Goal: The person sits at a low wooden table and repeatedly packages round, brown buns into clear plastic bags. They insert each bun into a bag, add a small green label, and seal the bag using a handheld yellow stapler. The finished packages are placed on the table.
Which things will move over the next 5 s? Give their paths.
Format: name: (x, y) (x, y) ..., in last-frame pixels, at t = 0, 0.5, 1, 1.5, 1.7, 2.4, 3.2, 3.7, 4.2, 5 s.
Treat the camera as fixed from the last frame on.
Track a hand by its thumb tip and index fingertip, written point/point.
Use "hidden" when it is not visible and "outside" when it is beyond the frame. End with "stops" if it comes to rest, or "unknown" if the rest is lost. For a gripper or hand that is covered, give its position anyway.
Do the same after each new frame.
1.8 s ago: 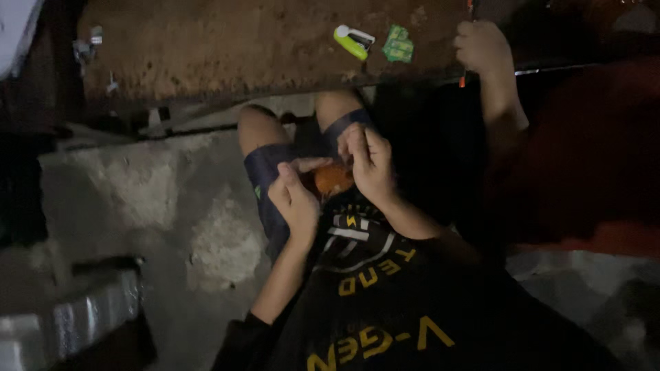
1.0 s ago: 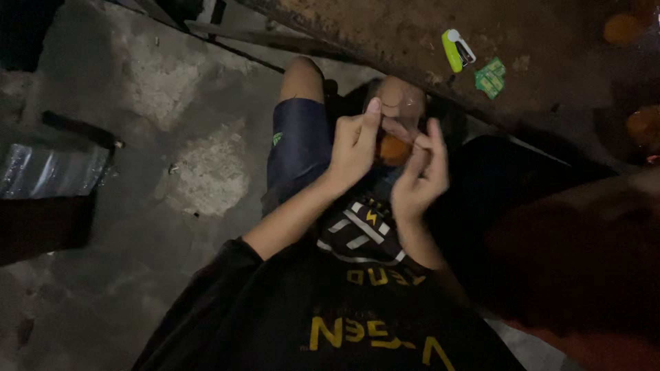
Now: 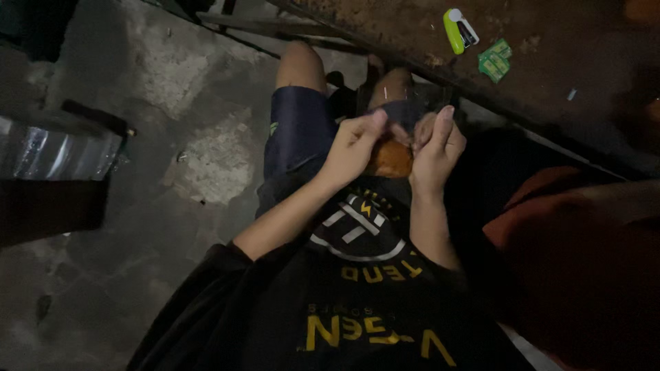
round brown bun in clear bag: (392, 158) (410, 126) (397, 127) (409, 109) (424, 75) (421, 81) (437, 94) (444, 61) (427, 77) (408, 121)
left hand: (377, 109)/(395, 132) (372, 102)/(366, 86) (367, 103)/(389, 108) (385, 75)/(385, 86) (408, 23)/(400, 51) (423, 18)/(435, 58) (447, 61)/outside (441, 40)/(448, 36) (424, 62)/(425, 60) (413, 98)/(406, 80)
right hand: (450, 113)/(424, 142) (457, 107)/(430, 131) (469, 91)/(440, 97) (459, 68)/(441, 81) (486, 29)/(456, 52) (466, 39)/(472, 37) (461, 60)/(445, 57) (461, 32)/(473, 13) (445, 49)/(453, 36) (506, 69)/(523, 55)

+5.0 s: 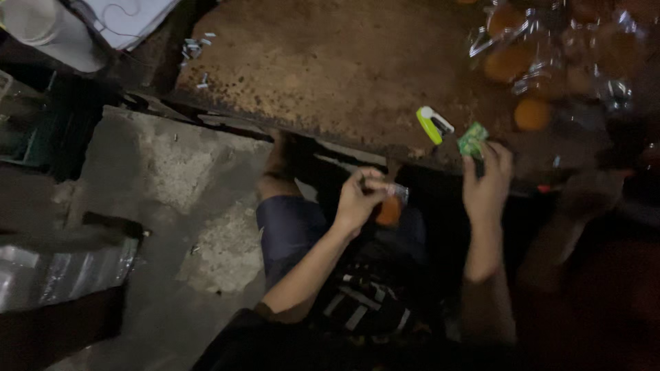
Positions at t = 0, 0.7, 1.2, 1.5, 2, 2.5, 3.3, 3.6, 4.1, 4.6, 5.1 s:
round brown bun in clear bag: (389, 210) (379, 231) (378, 230) (377, 225) (376, 220) (375, 218) (373, 224) (374, 223) (374, 223) (373, 224) (364, 209)
left hand: (389, 190)/(380, 175) (384, 210)/(375, 203) (383, 210)/(374, 205) (379, 204)/(371, 199) (378, 199)/(368, 197) (372, 196)/(365, 197) (371, 205)/(364, 204) (373, 204)/(366, 203) (373, 202)/(364, 198) (371, 204)/(362, 198) (356, 193)/(345, 198)
right hand: (464, 157)/(476, 144) (482, 155)/(482, 147) (486, 152)/(489, 148) (483, 148)/(486, 144) (459, 158)/(468, 155) (383, 196)/(380, 187) (378, 204)/(377, 199) (380, 203)/(379, 198) (379, 202)/(378, 199) (378, 205)/(375, 200) (419, 156)/(424, 150)

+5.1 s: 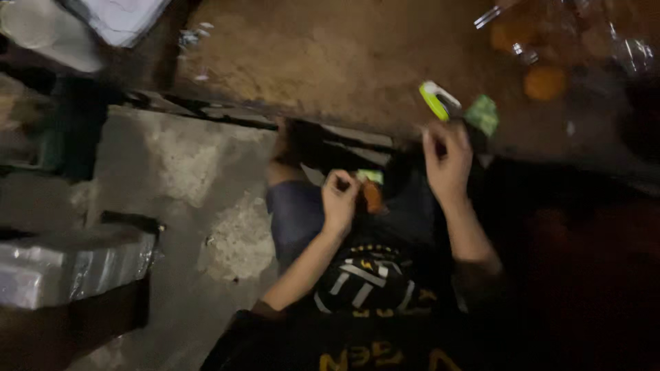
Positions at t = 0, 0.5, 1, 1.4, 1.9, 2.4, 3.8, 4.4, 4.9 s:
round brown bun in clear bag: (371, 196) (377, 162) (386, 165) (375, 164) (370, 210) stops
yellow and white stapler: (438, 100) (428, 96) (412, 129) (422, 108) (417, 94) (423, 94) (423, 93) (426, 90) (427, 88)
small green label: (370, 176) (377, 144) (390, 148) (376, 149) (370, 190) (372, 190) stops
left hand: (362, 180)/(352, 186) (365, 148)/(350, 153) (382, 155)/(369, 160) (366, 152)/(357, 157) (365, 195)/(365, 184) (367, 193)/(368, 183) (369, 194)/(370, 185) stops
right hand: (425, 139)/(430, 132) (423, 93)/(433, 80) (412, 104)/(404, 119) (401, 94)/(410, 103) (396, 98)/(421, 84) (405, 91)/(421, 86) (405, 91)/(422, 87) (409, 89)/(424, 83) (409, 87)/(429, 71)

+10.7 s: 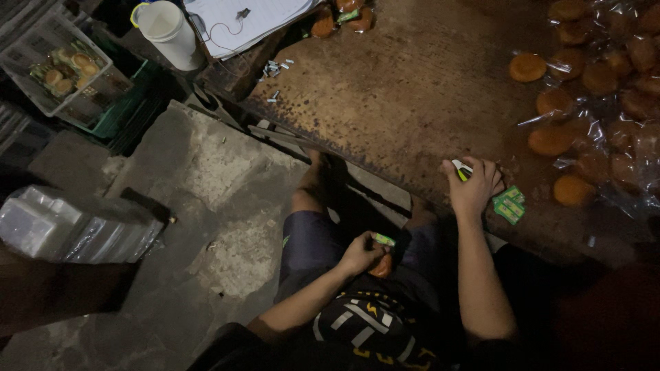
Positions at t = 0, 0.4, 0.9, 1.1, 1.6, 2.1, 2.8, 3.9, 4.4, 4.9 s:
round brown bun in clear bag: (381, 265) (380, 264) (370, 250) (377, 248) (396, 136) hidden hidden hidden hidden hidden
round brown bun in clear bag: (573, 191) (573, 191) (573, 191) (573, 191) (573, 191) (573, 191) (543, 212) (397, 251) stops
small green label: (383, 239) (382, 240) (365, 226) (369, 225) (415, 113) hidden hidden hidden hidden hidden
left hand: (388, 250)/(382, 241) (387, 249)/(382, 240) (368, 234)/(366, 230) (369, 232)/(369, 223) (350, 230)/(353, 232) (365, 236)/(368, 241) (390, 248)/(391, 245) (381, 228)/(398, 236) (387, 216)/(401, 238) (412, 263)/(383, 214)
right hand: (444, 165)/(464, 162) (447, 163)/(471, 158) (380, 240)/(405, 221) (364, 257)/(383, 238) (417, 209)/(429, 191) (550, 217)/(552, 206) (576, 205)/(581, 202) (432, 227)/(424, 237) (417, 225)/(419, 214) (412, 222)/(400, 223)

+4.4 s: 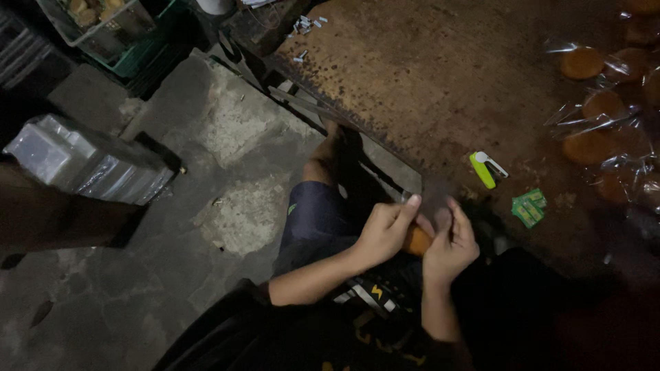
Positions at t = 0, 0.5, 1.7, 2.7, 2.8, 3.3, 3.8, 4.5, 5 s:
round brown bun in clear bag: (417, 239) (419, 241) (421, 230) (413, 231) (407, 229) (407, 243) (409, 248) (394, 264) (390, 272)
left hand: (415, 201)/(425, 226) (433, 253)/(412, 197) (418, 213)/(418, 207) (407, 213)/(402, 196) (403, 211)/(397, 197) (407, 224)/(400, 211) (410, 233)/(399, 225) (401, 250)/(393, 244) (394, 257)/(389, 253)
right hand: (443, 214)/(446, 204) (437, 210)/(423, 210) (430, 208)/(432, 202) (453, 216)/(457, 210) (477, 203)/(492, 196) (526, 226)/(537, 218) (532, 230)/(533, 226) (409, 252)/(408, 240) (402, 258)/(402, 251)

